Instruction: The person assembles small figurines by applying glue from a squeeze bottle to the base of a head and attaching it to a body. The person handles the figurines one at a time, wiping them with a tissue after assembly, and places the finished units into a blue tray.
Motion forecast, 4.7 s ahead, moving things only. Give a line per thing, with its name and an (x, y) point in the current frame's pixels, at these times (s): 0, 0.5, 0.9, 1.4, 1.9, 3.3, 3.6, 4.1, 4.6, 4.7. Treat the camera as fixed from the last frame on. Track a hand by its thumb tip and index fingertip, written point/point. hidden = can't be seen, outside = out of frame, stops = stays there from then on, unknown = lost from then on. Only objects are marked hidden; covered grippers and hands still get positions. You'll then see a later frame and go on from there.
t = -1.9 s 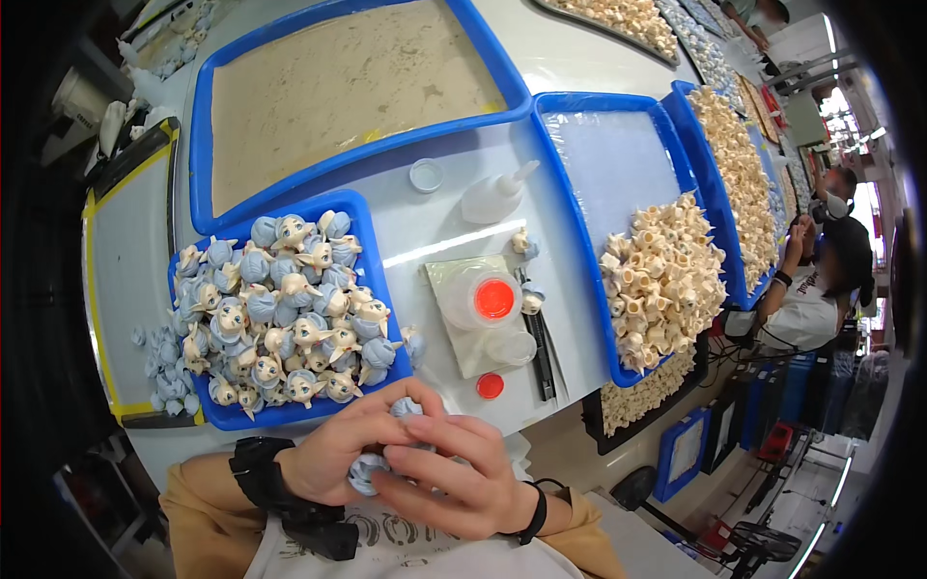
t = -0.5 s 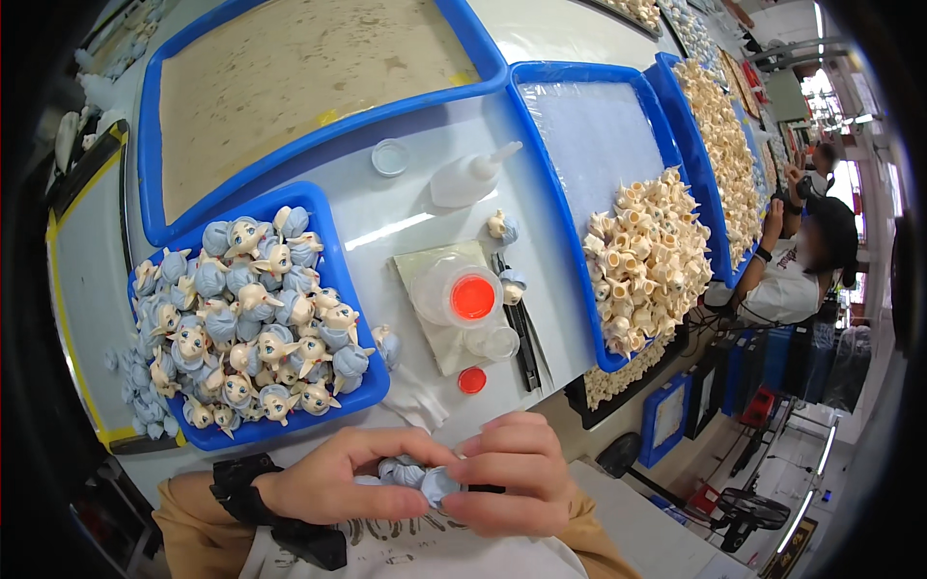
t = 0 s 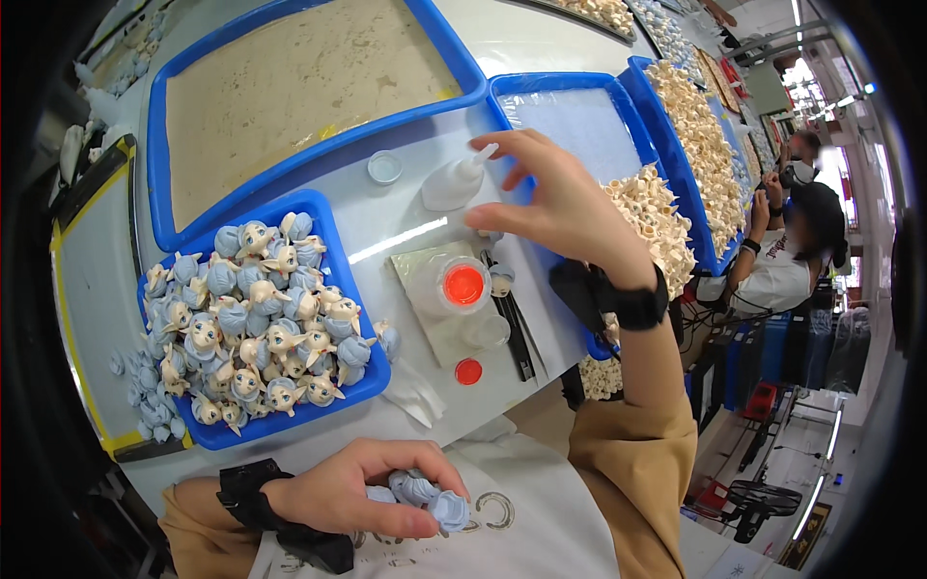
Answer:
translucent glue squeeze bottle: (455, 182) (618, 322) (576, 385) (579, 390) (578, 390) (580, 392) (586, 393) (587, 387) (481, 167) (465, 174)
bunch of light blue figurine hair pieces: (420, 496) (421, 494) (420, 481) (421, 477) (421, 468) (421, 466) (421, 464) (420, 464) (426, 475) (414, 472)
left hand: (430, 530)/(461, 492) (431, 531)/(461, 491) (435, 526)/(459, 477) (438, 521)/(460, 468) (440, 511)/(460, 462) (442, 503)/(460, 457) (443, 501)/(460, 454) (441, 501)/(459, 456) (441, 512)/(461, 462) (430, 511)/(452, 459)
right hand: (483, 211)/(481, 145) (605, 339)/(622, 300) (573, 406)/(581, 354) (574, 403)/(586, 366) (574, 406)/(586, 371) (575, 405)/(587, 368) (579, 404)/(591, 369) (584, 400)/(596, 355) (482, 186)/(503, 152) (515, 228)/(535, 176)

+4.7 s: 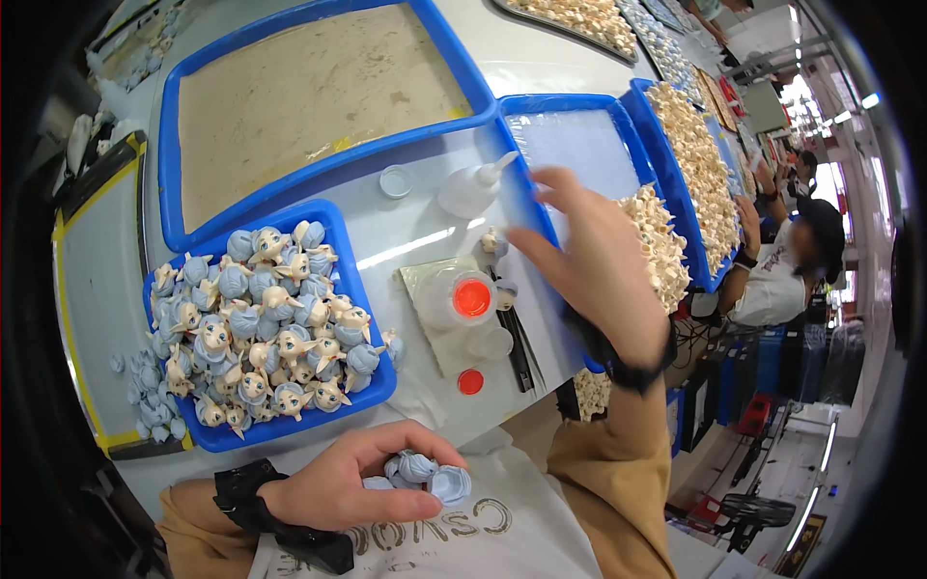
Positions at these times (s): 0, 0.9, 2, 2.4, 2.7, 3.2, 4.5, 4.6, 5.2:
bunch of light blue figurine hair pieces: (422, 476) (420, 468) (419, 465) (415, 443) (413, 438) (423, 456) (425, 445) stops
cream figurine head with pointed ears: hidden (613, 226) (516, 389) (456, 468) (449, 460) (475, 451) (515, 351) stops
left hand: (438, 514)/(458, 464) (438, 496)/(454, 467) (442, 496)/(455, 474) (432, 453)/(454, 439) (429, 443)/(450, 426) (445, 475)/(459, 450) (440, 455)/(459, 442) stops
right hand: (520, 243)/(541, 194) (602, 233)/(617, 216) (486, 473)/(468, 463) (459, 442)/(437, 420) (449, 458)/(447, 403) (472, 469)/(485, 437) (514, 369)/(522, 339) stops

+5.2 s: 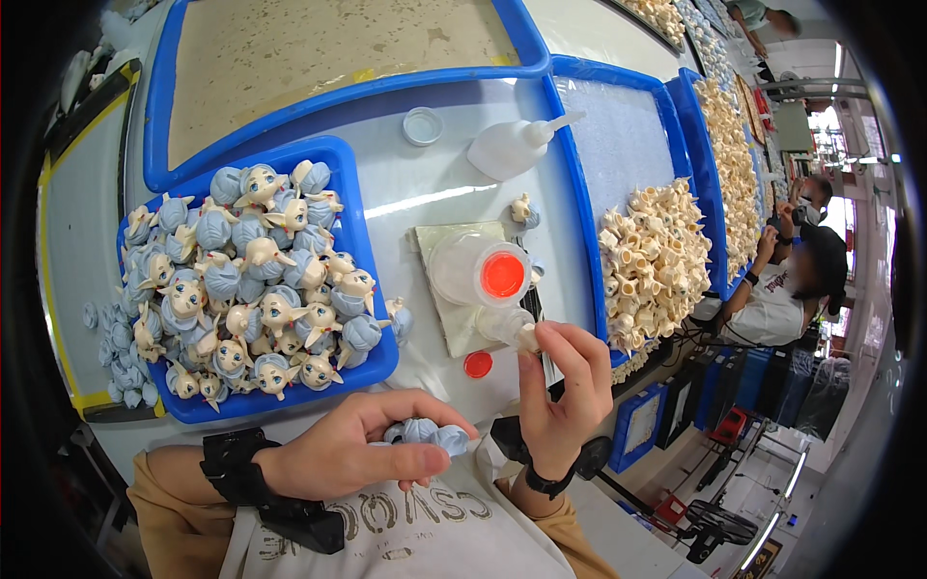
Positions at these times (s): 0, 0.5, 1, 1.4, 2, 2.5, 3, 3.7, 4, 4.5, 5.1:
bunch of light blue figurine hair pieces: (424, 436) (427, 430) (421, 425) (408, 424) (387, 456) (315, 471) (401, 441) (410, 443) (409, 442) (402, 446) (401, 432)
cream figurine head with pointed ears: (529, 337) (540, 351) (470, 436) (451, 438) (455, 474) hidden hidden hidden hidden hidden hidden
cream figurine head with pointed ears: hidden hidden hidden hidden hidden hidden hidden (491, 439) (537, 435) (564, 383) (538, 337)
left hand: (446, 454)/(463, 434) (434, 432)/(463, 420) (434, 429)/(460, 414) (438, 426)/(452, 434) (441, 473)/(445, 475) (312, 432)/(378, 421) (432, 481)/(452, 411) (434, 468)/(461, 417) (424, 465)/(452, 425) (435, 500)/(445, 441) (434, 472)/(437, 418)
right hand: (528, 353)/(542, 326) (529, 368)/(558, 346) (455, 454)/(480, 426) (438, 462)/(455, 425) (416, 506)/(450, 438) (707, 283)/(716, 262) (654, 187)/(659, 177) (482, 484)/(488, 424) (529, 468)/(548, 415) (546, 397)/(577, 364) (527, 349)/(552, 322)

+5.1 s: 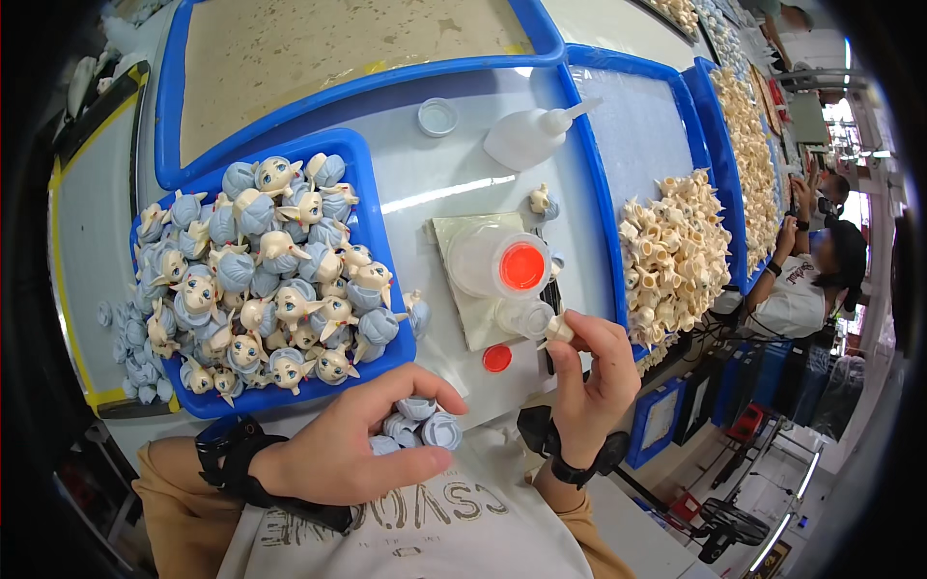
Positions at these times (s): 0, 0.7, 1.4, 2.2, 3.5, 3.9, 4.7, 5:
bunch of light blue figurine hair pieces: (417, 427) (419, 424) (405, 413) (407, 425) (405, 427) (407, 437) (410, 449) (380, 448)
cream figurine head with pointed ears: (558, 330) (549, 328) (554, 330) (493, 434) (472, 446) (472, 454) (464, 484) (455, 470)
left hand: (450, 468)/(455, 413) (442, 457)/(459, 402) (440, 456)/(441, 388) (448, 468)/(455, 405) (463, 457)/(454, 437) (463, 471)/(451, 440) (440, 500)/(468, 448) (432, 516)/(451, 429)
right hand: (547, 343)/(572, 315) (539, 340)/(562, 305) (545, 342)/(568, 314) (471, 458)/(503, 417) (444, 458)/(471, 408) (458, 457)/(466, 415) (482, 424)/(511, 383) (446, 425)/(436, 387)

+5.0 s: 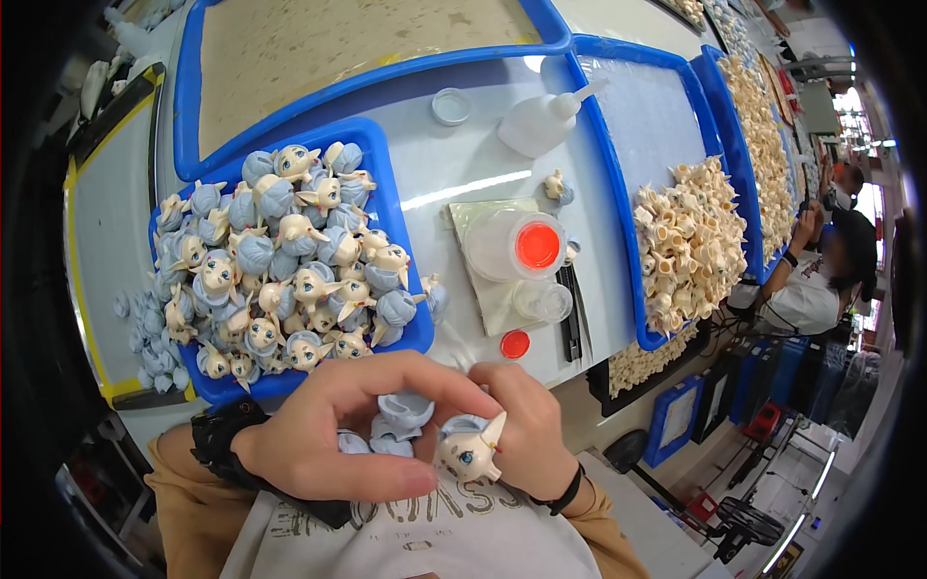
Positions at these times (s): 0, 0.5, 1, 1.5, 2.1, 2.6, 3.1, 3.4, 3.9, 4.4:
bunch of light blue figurine hair pieces: (394, 427) (399, 427) (427, 432) (417, 433) (400, 415) (401, 430) (404, 424) (409, 422) (410, 420) (394, 399)
cream figurine head with pointed ears: (469, 450) (471, 454) (470, 463) (468, 472) (444, 439) (445, 468) (444, 462) (447, 459) (451, 458) (424, 436)
white tissue: (453, 356) (532, 476) (492, 451) (553, 434) (475, 428) (513, 441) (505, 444) (507, 458) (509, 459) (475, 468)
left hand: (444, 497)/(466, 410) (453, 488)/(475, 411) (455, 476)/(484, 436) (440, 482)/(489, 434) (453, 473)/(464, 407) (404, 456)/(477, 442) (410, 439)/(478, 441) (430, 440)/(479, 436) (429, 455)/(470, 437) (388, 429)/(456, 414)
right hand: (462, 413)/(453, 374) (525, 522)/(544, 525) (511, 481)/(494, 480) (536, 466)/(549, 470) (477, 472)/(472, 453) (514, 471)/(514, 462) (501, 469)/(510, 470) (498, 482)/(526, 478) (493, 476)/(515, 479) (480, 492)/(484, 497)

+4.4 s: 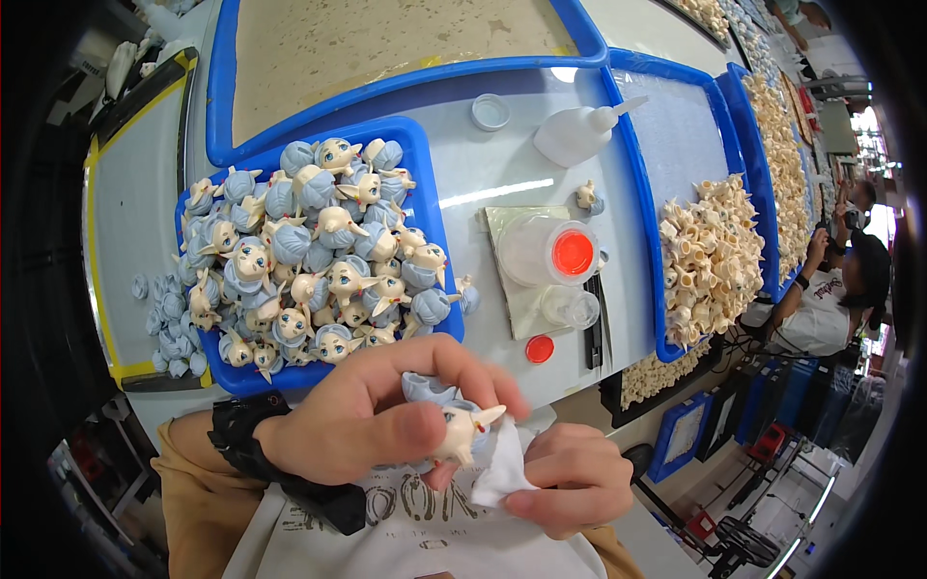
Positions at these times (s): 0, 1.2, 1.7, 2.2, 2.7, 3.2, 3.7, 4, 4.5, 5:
bunch of light blue figurine hair pieces: (432, 394) (400, 418) (396, 415) (382, 436) (368, 449) (346, 437) (350, 448) (447, 465) (149, 279) (185, 250)
cream figurine head with pointed ears: (459, 431) (450, 457) (444, 451) (429, 483) (414, 502) (388, 495) (407, 498) (495, 492) (183, 259) hidden
white tissue: (503, 466) (492, 477) (487, 471) (507, 434) (501, 438) (488, 446) (436, 419) (461, 403) (496, 379) (496, 379)
left hand: (433, 421)/(487, 412) (447, 492)/(463, 414) (440, 486)/(456, 408) (412, 539)/(447, 434) (381, 560)/(435, 446) (342, 545)/(409, 439) (398, 551)/(419, 455) (496, 528)/(491, 457) (202, 267)/(186, 252) (206, 241)/(217, 220)
right hand: (498, 492)/(505, 496) (512, 568)/(528, 522) (547, 578)/(687, 468) (624, 538)/(687, 397) (638, 519)/(676, 397) (667, 487)/(663, 370) (688, 475)/(688, 394) (484, 470)/(502, 438) (531, 420)/(530, 399) (537, 419)/(531, 410)

